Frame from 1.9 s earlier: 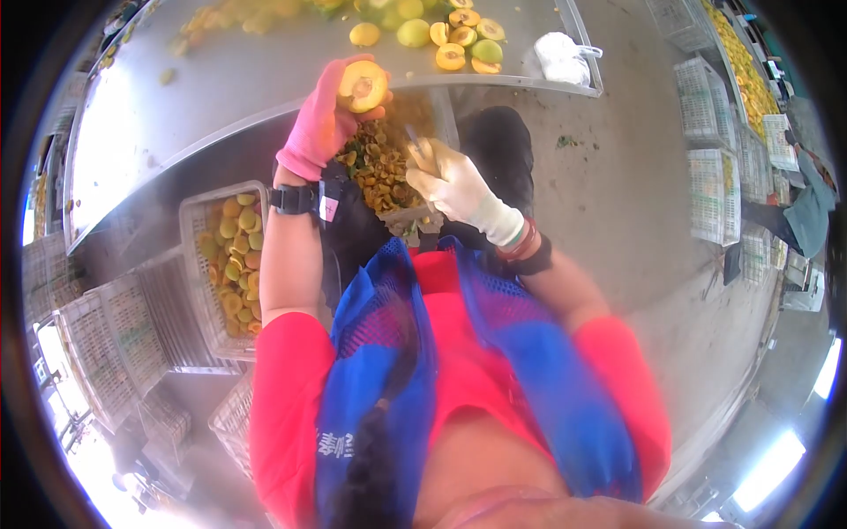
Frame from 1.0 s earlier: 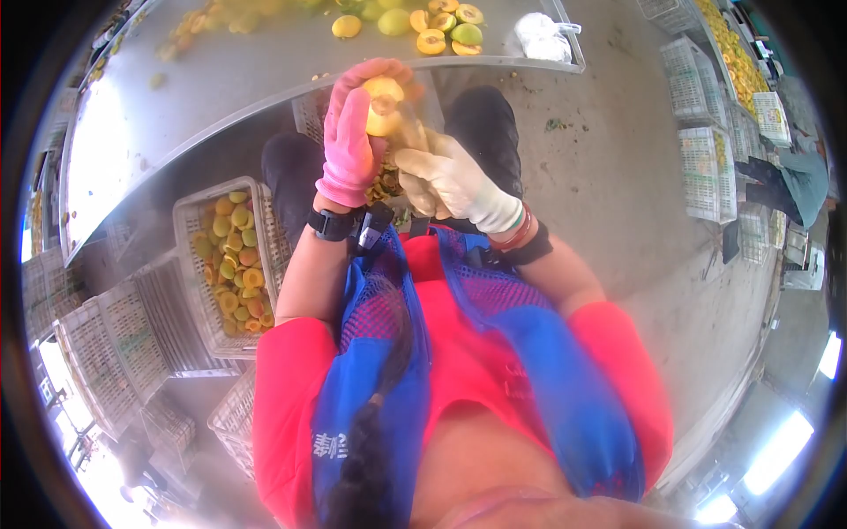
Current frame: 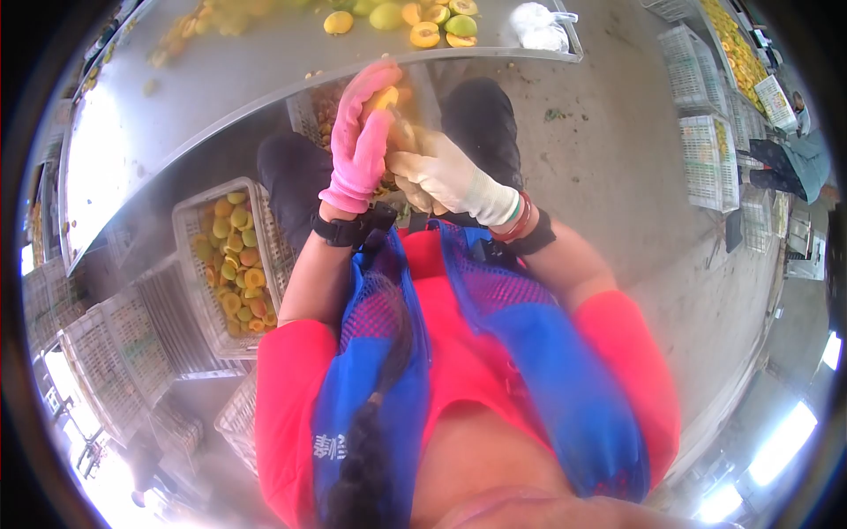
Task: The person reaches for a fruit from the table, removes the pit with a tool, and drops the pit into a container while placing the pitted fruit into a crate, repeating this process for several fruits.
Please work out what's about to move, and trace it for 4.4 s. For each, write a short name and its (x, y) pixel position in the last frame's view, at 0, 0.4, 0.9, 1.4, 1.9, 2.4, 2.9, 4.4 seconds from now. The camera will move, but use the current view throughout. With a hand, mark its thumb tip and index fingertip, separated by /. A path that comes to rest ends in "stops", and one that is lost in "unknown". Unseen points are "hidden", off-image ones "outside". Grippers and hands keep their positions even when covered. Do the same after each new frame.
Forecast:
pitting knife: (402, 134) (393, 140) (391, 161) (386, 145) (395, 144) (414, 126) (405, 116) (405, 117)
yellow peach half: (383, 102) (381, 105) (399, 123) hidden hidden hidden hidden hidden
green-skinned peach half: (386, 16) (386, 16) (386, 16) (386, 16) (386, 16) (384, 29) (354, 71) (384, 85)
left hand: (380, 105)/(389, 79) (350, 85)/(393, 88) (386, 103)/(408, 109) (180, 183)/(183, 188) (342, 44)/(334, 16) (388, 39)/(375, 12) (320, 48)/(369, 42) (365, 83)/(388, 62)
right hand: (390, 156)/(389, 159) (388, 171)/(388, 170) (386, 189)/(394, 190) (377, 170)/(383, 170) (390, 160)/(398, 161) (408, 145)/(416, 146) (397, 136)/(401, 128) (403, 144)/(397, 146)

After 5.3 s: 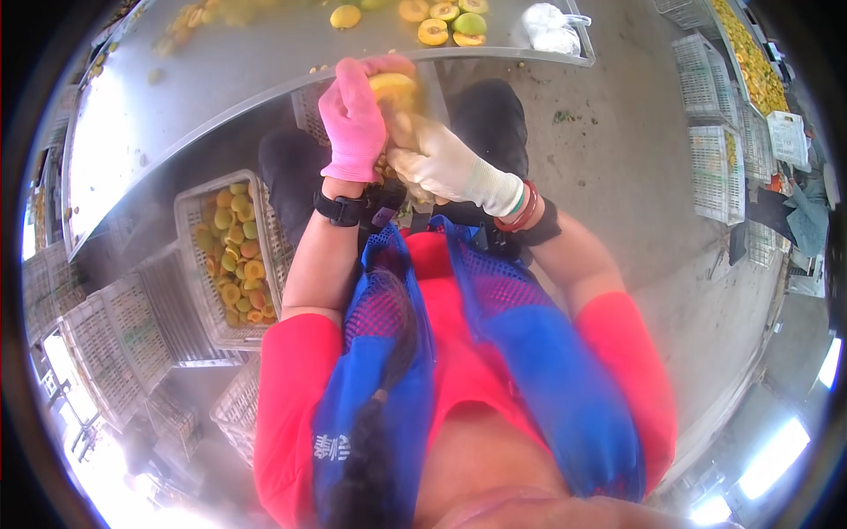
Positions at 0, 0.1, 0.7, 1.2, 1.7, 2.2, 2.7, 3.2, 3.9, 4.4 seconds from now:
pitting knife: (400, 130) (401, 132) (401, 139) (399, 155) (391, 170) (365, 173) (377, 146) (412, 129) (408, 123) (416, 129)
green-skinned peach half: (392, 91) (395, 93) (400, 103) (409, 121) (396, 136) (336, 131) hidden hidden hidden hidden
yellow peach half: (345, 17) (345, 17) (345, 17) (345, 17) (345, 17) (345, 17) (345, 17) (354, 16) (357, 79) (384, 94)
left hand: (334, 61)/(395, 67) (342, 58)/(402, 72) (372, 68)/(415, 84) (406, 97)/(425, 111) (394, 121)/(409, 126) (322, 117)/(335, 114) (202, 121)/(183, 115) (365, 22)/(346, 5) (332, 55)/(357, 46) (368, 81)/(375, 60)
right hand: (394, 157)/(388, 149) (396, 160)/(390, 154) (393, 163)/(382, 153) (389, 180)/(399, 180) (385, 187)/(388, 182) (367, 196)/(364, 194) (377, 170)/(376, 165) (409, 150)/(416, 151) (396, 141)/(403, 146) (400, 143)/(397, 146)

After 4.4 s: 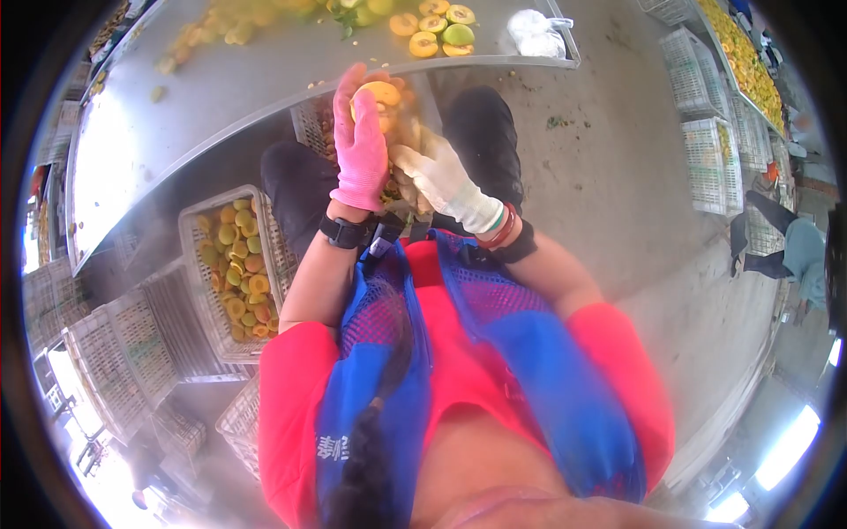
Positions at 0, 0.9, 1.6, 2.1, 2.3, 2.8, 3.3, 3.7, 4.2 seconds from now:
pitting knife: (409, 135) (403, 132) (402, 129) (389, 145) (389, 147) (395, 148) (404, 138) (442, 131) (437, 111)
yellow peach half: (377, 103) (378, 107) (388, 100) (391, 116) (392, 114) hidden hidden hidden hidden
yellow peach half: (404, 24) (404, 24) (404, 24) (404, 24) (404, 24) (404, 24) (404, 24) (405, 23) (389, 37)
left hand: (361, 91)/(367, 71) (349, 102)/(370, 76) (368, 85)/(382, 79) (365, 91)/(407, 100) (369, 86)/(403, 96) (198, 194)/(199, 199) (279, 118)/(277, 96) (413, 21)/(386, 11) (396, 34)/(388, 27)
right hand: (394, 148)/(392, 152) (391, 152)/(390, 159) (391, 152)/(393, 157) (381, 170)/(394, 172) (380, 165)/(392, 168) (381, 165)/(389, 168) (395, 159)/(401, 159) (432, 144)/(433, 143) (425, 127)/(428, 119)

